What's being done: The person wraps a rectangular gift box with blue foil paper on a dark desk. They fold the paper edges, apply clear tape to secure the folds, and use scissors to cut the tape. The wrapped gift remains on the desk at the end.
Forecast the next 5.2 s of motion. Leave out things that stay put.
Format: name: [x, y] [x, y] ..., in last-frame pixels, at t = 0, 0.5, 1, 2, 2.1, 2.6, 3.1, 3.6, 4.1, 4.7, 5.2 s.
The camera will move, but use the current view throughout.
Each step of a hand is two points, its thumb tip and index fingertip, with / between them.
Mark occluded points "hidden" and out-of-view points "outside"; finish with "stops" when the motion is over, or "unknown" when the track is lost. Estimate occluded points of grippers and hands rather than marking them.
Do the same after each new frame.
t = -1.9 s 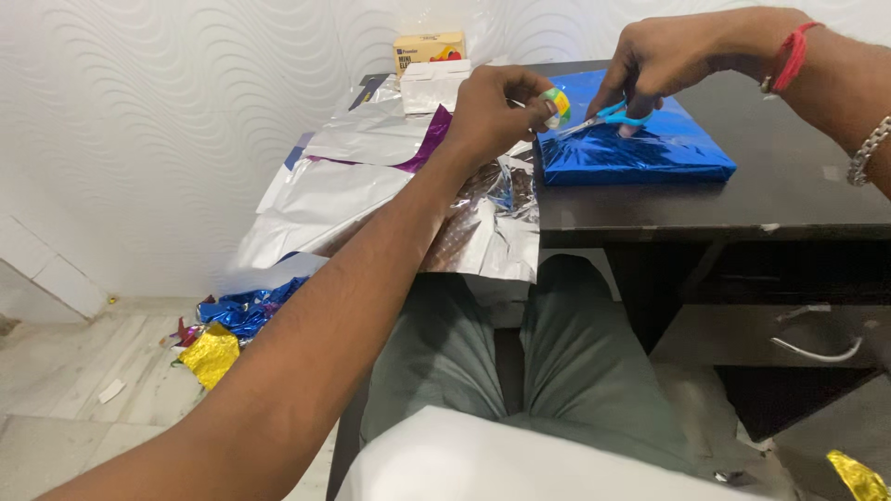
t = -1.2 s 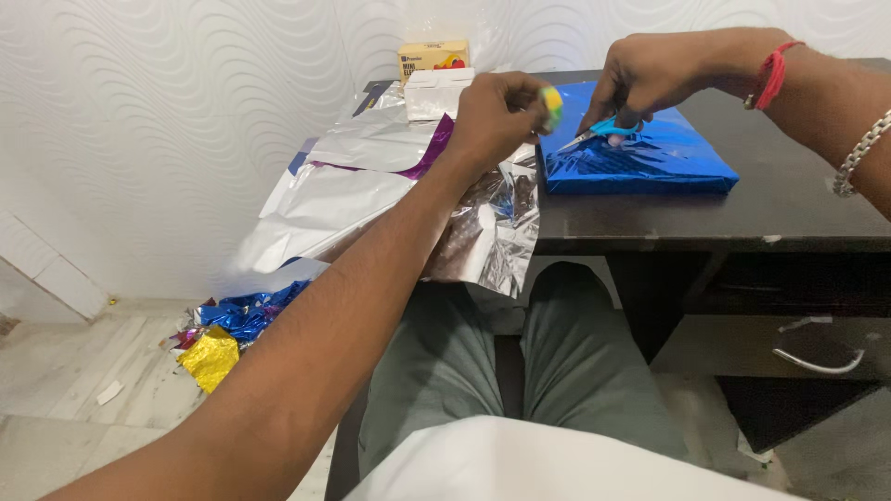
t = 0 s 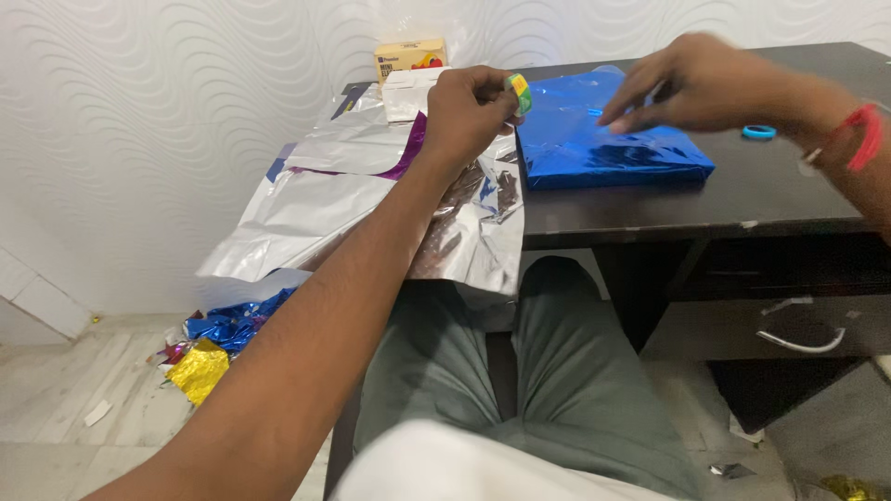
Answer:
small tape roll with green and yellow core: [518, 95] [520, 90] [517, 85] [510, 76] [511, 76] [536, 80] [572, 71] [677, 51] [726, 92] stops
left hand: [514, 96]/[518, 83] [516, 93]/[517, 84] [515, 84]/[515, 79] [505, 68]/[505, 60] [509, 69]/[509, 60] [531, 73]/[524, 69] [574, 63]/[563, 44] [585, 79]/[560, 60] [557, 118]/[542, 98] [601, 126]/[566, 95] [546, 108]/[521, 100]
right hand: [628, 132]/[615, 119] [552, 128]/[552, 114] [527, 116]/[537, 121] [556, 92]/[545, 95] [541, 91]/[534, 87] [563, 91]/[566, 93] [635, 28]/[636, 20] [700, 32]/[705, 45] [741, 73]/[760, 71] [602, 115]/[595, 94] [660, 75]/[669, 85]

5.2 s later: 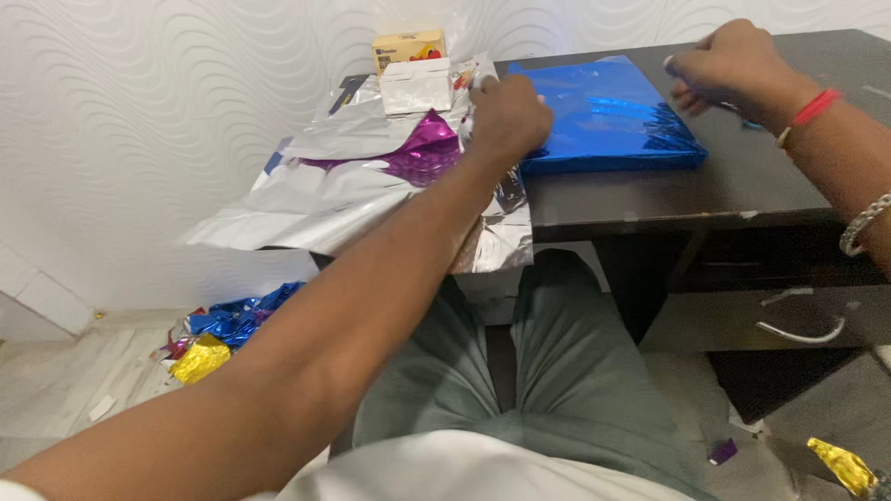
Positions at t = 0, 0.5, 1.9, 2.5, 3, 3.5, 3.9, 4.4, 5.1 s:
blue foil-wrapped gift box: [604, 117] [600, 118] [638, 65] [654, 54] [651, 78] [618, 108] [623, 115] [603, 130] [617, 136]
left hand: [547, 98]/[522, 91] [560, 106]/[528, 103] [529, 22]/[499, 77] [548, 44]/[551, 55] outside/[538, 62] [542, 49]/[518, 46] [609, 160]/[613, 97] [533, 178]/[584, 133] [610, 154]/[571, 163]
right hand: [664, 64]/[673, 75] [636, 88]/[667, 107] outside outside/[743, 30] [738, 66]/[722, 90] [714, 83]/[726, 86] [698, 92]/[715, 121] [710, 87]/[734, 142] [672, 122]/[684, 102]

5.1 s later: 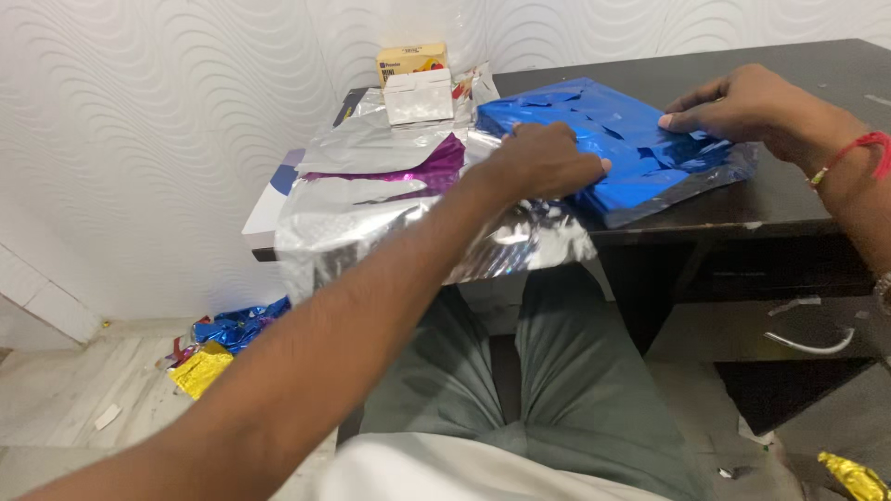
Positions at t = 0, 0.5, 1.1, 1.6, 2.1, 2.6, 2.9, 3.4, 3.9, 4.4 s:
blue foil-wrapped gift box: [607, 145] [598, 133] [603, 135] [606, 139] [601, 140] [588, 131] stops
left hand: [603, 162]/[565, 171] [571, 148]/[569, 171] [586, 145]/[578, 118] [577, 166]/[563, 147] [519, 175]/[546, 136] [532, 169]/[544, 138] [535, 174]/[545, 139] [549, 169]/[566, 145] [548, 171]/[569, 162] [550, 161]/[559, 159]
right hand: [664, 129]/[676, 110] [659, 143]/[663, 115] [614, 148]/[607, 123] [679, 149]/[670, 140] [708, 169]/[687, 147] [694, 149]/[680, 125] [691, 150]/[681, 128] [683, 149]/[683, 129] [691, 156]/[681, 144] [684, 155]/[683, 141]

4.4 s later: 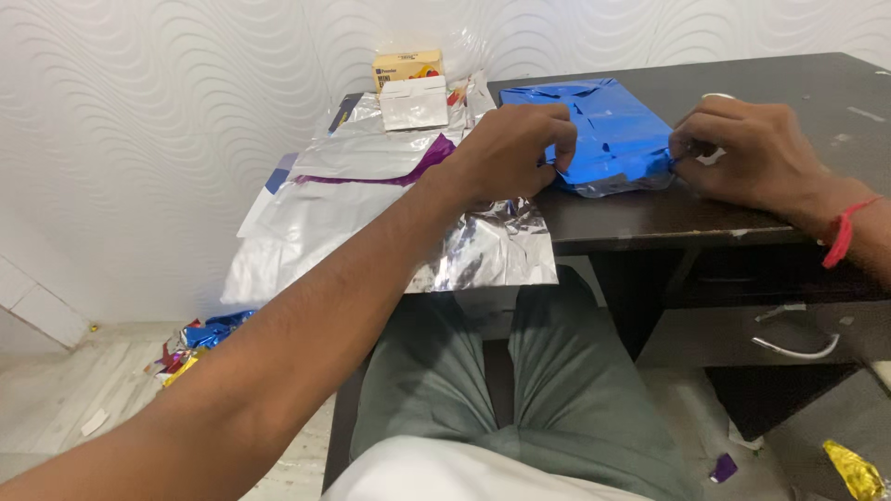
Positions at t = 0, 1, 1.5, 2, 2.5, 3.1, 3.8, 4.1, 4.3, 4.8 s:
left hand: [549, 167]/[558, 165] [555, 158]/[561, 154] [548, 154]/[550, 149] [553, 169]/[574, 150] [556, 167]/[565, 162] [557, 163]/[563, 157] [572, 170]/[579, 143] [584, 165]/[582, 149] [576, 170]/[582, 143] [580, 176]/[577, 150]
right hand: [680, 163]/[679, 149] [659, 156]/[659, 128] [715, 162]/[675, 134] [677, 155]/[676, 135] [676, 152]/[668, 141] [658, 168]/[654, 137] [647, 166]/[641, 151] [652, 160]/[641, 145] [650, 161]/[645, 137] [646, 171]/[647, 144]

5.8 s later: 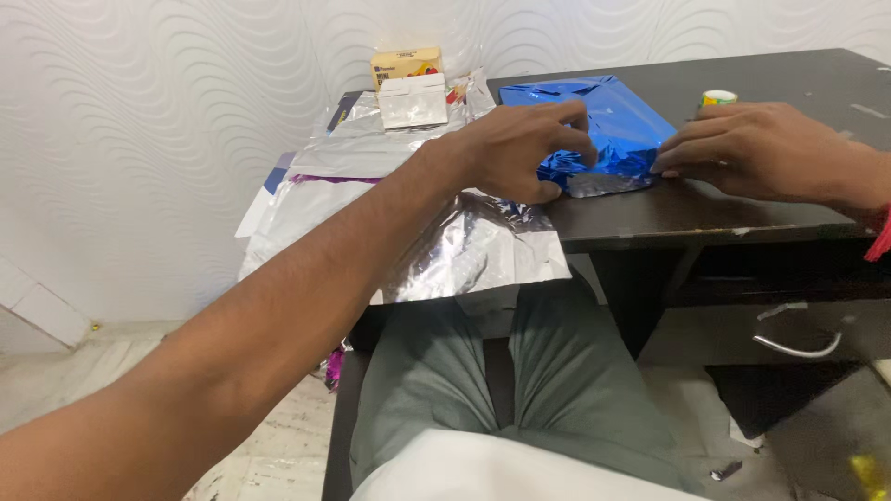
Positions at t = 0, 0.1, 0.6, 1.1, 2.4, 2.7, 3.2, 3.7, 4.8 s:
left hand: [547, 192]/[585, 168] [541, 189]/[574, 175] [570, 194]/[582, 170] [576, 163]/[586, 149] [615, 156]/[604, 132] [609, 150]/[597, 138] [610, 139]/[596, 137] [613, 144]/[608, 133] [619, 186]/[619, 170]
right hand: [690, 180]/[658, 161] [688, 181]/[662, 162] [674, 161]/[669, 146] [666, 160]/[666, 146] [641, 140]/[628, 139] [645, 168]/[645, 131] [666, 145]/[662, 124] [686, 145]/[679, 126] [684, 165]/[660, 142]

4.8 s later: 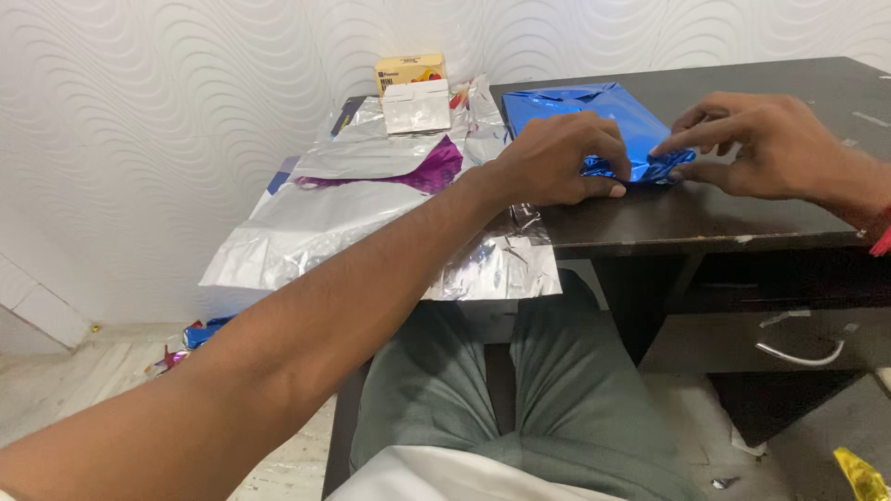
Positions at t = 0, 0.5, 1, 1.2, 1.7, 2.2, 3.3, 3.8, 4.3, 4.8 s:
left hand: [624, 196]/[623, 180] [624, 187]/[618, 175] [625, 183]/[617, 173] [626, 183]/[620, 173] [624, 183]/[617, 171] [570, 159]/[606, 141] [554, 179]/[573, 168] [565, 187]/[567, 169] [543, 183]/[578, 169] [554, 179]/[576, 172]
right hand: [687, 176]/[663, 152] [694, 182]/[677, 154] [678, 180]/[672, 151] [674, 173]/[672, 154] [687, 195]/[673, 166] [694, 165]/[677, 135] [683, 169]/[678, 154] [684, 178]/[680, 154] [687, 170]/[683, 148] [685, 176]/[676, 160]

